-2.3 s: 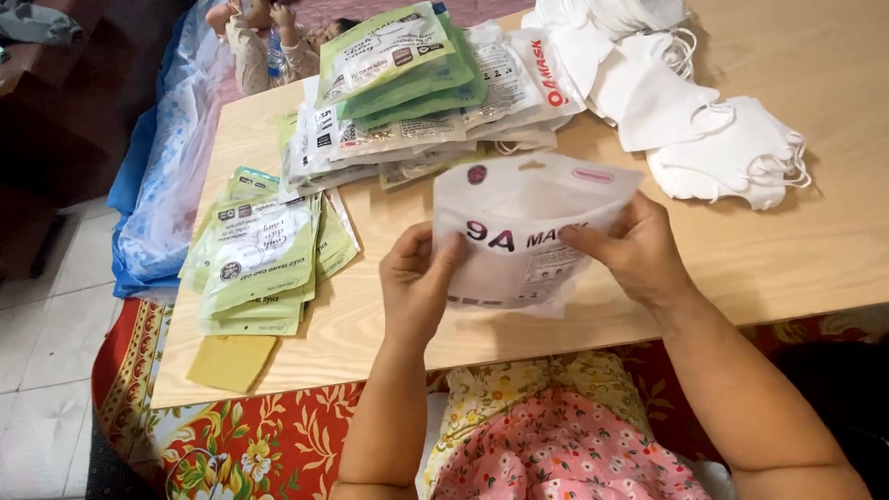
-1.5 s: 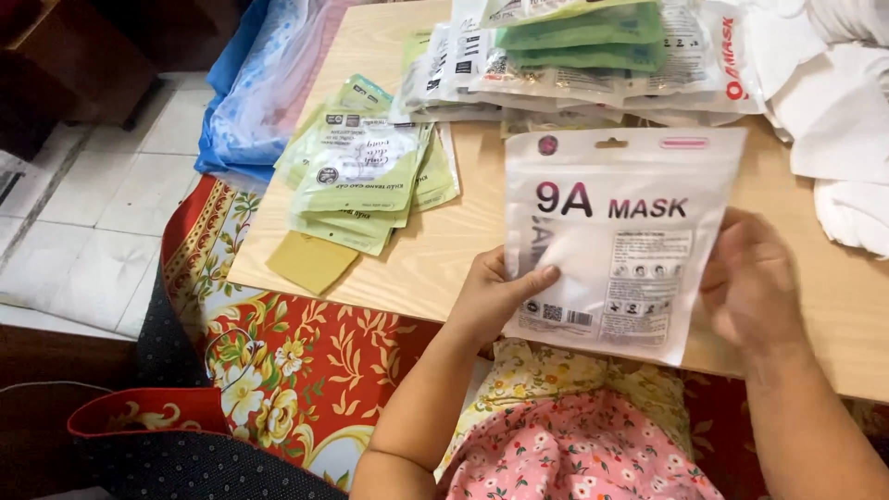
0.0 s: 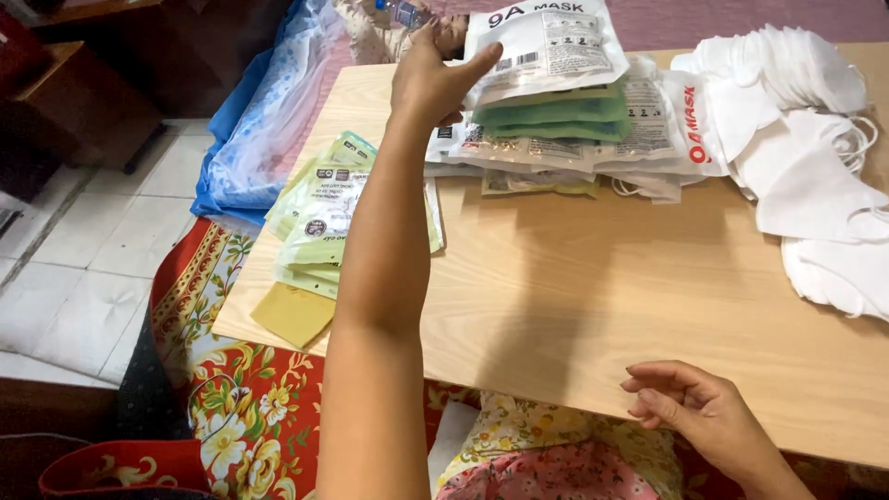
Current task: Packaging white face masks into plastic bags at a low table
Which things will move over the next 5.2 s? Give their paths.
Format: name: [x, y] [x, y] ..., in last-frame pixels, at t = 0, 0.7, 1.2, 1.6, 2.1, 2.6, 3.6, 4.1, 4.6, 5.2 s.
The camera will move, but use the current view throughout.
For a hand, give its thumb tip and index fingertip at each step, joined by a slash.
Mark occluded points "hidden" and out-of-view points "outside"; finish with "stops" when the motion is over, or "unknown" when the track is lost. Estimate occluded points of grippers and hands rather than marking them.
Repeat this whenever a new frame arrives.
loose pile of white face masks: [840, 264] [877, 270] [859, 328] outside stops
left hand: [496, 45]/[442, 30] [707, 261]/[702, 266] [693, 269]/[691, 272] [690, 256]/[687, 262] [704, 254]/[695, 254] [665, 257]/[656, 236] [648, 240]/[634, 181] [640, 237]/[636, 186] [636, 217]/[648, 213] [624, 207]/[640, 208]
right hand: [644, 399]/[630, 373] outside [847, 321]/outside [839, 248]/[876, 228] [814, 209]/[830, 202] [852, 310]/outside [879, 297]/outside outside [759, 251]/[798, 235] [758, 248]/[789, 233]

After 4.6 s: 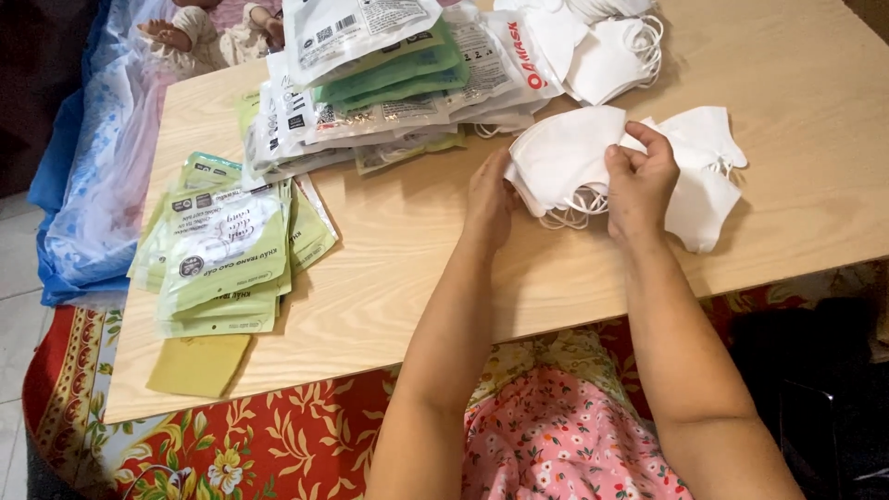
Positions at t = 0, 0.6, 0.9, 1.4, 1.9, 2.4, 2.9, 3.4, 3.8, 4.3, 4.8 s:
left hand: [506, 150]/[516, 144] [491, 143]/[507, 141] [507, 168]/[480, 123] [519, 168]/[526, 158] [525, 174]/[520, 148] [517, 167]/[517, 153] [522, 171]/[525, 158] [519, 184]/[514, 142] [531, 162]/[530, 161] [518, 173]/[517, 145] [522, 188]/[531, 178]
right hand: [608, 146]/[631, 122] [606, 143]/[625, 123] [654, 172]/[670, 147] [713, 168]/[735, 159] [648, 148]/[668, 117] [664, 131]/[682, 118] [592, 153]/[607, 140] [653, 167]/[672, 151] [605, 146]/[632, 128] [649, 145]/[669, 123] [674, 131]/[691, 126]

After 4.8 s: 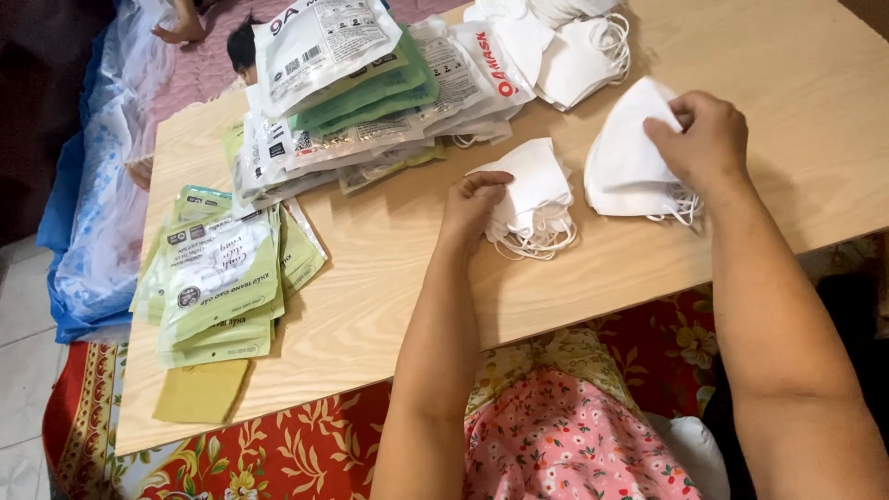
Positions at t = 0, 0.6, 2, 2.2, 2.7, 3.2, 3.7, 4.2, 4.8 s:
stack of folded white face masks: [528, 192] [530, 181] [531, 181] [529, 181] [529, 185] [496, 187] [485, 185] [491, 191] [494, 190]
left hand: [502, 191]/[510, 181] [503, 178]/[492, 152] [505, 175]/[501, 163] [501, 176]/[500, 167] [506, 173]/[498, 162] [463, 159]/[480, 169] [482, 207]/[459, 161] [488, 197]/[471, 175] [494, 199]/[487, 191]
right hand: [647, 122]/[665, 116] [594, 126]/[614, 105] [639, 158]/[660, 135] [651, 131]/[662, 128] [547, 151]/[557, 137] [519, 167]/[503, 150] [501, 195]/[499, 128] [504, 208]/[493, 136] [501, 207]/[492, 133]

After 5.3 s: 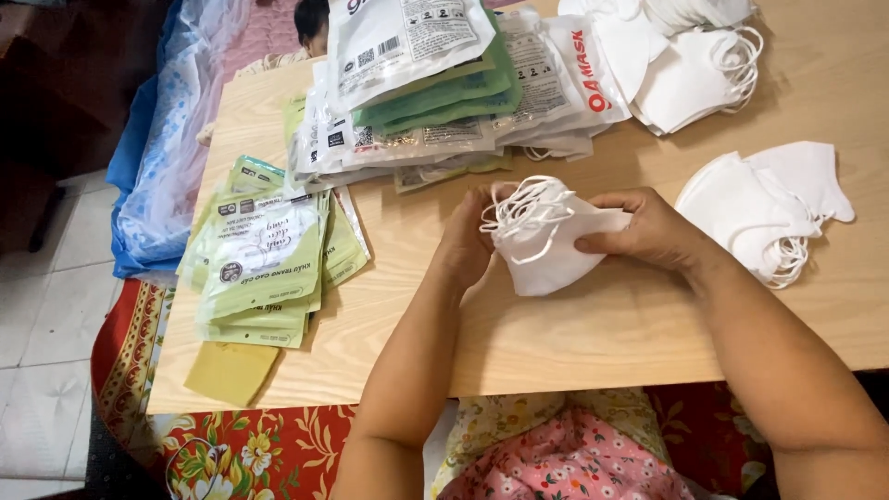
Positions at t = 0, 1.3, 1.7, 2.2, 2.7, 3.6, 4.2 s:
left hand: [479, 184]/[508, 192] [519, 209]/[520, 196] [519, 214]/[522, 201] [520, 212]/[523, 199] [525, 213]/[528, 200] stops
right hand: [576, 245]/[570, 216] [598, 232]/[587, 173] [599, 220]/[579, 210] [596, 220]/[579, 208] [589, 224]/[580, 184] [588, 230]/[575, 201] [590, 220]/[573, 202]

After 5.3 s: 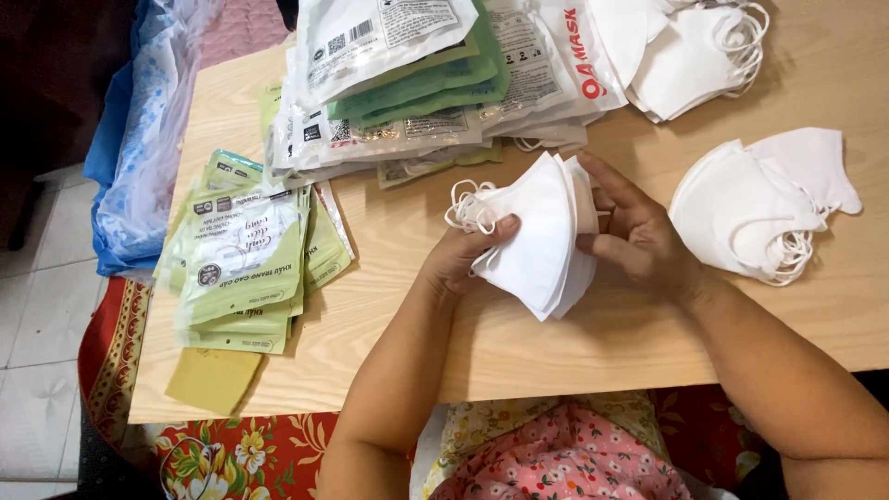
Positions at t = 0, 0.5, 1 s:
right hand: [581, 241]/[580, 156] [585, 237]/[572, 181] [574, 245]/[571, 180]

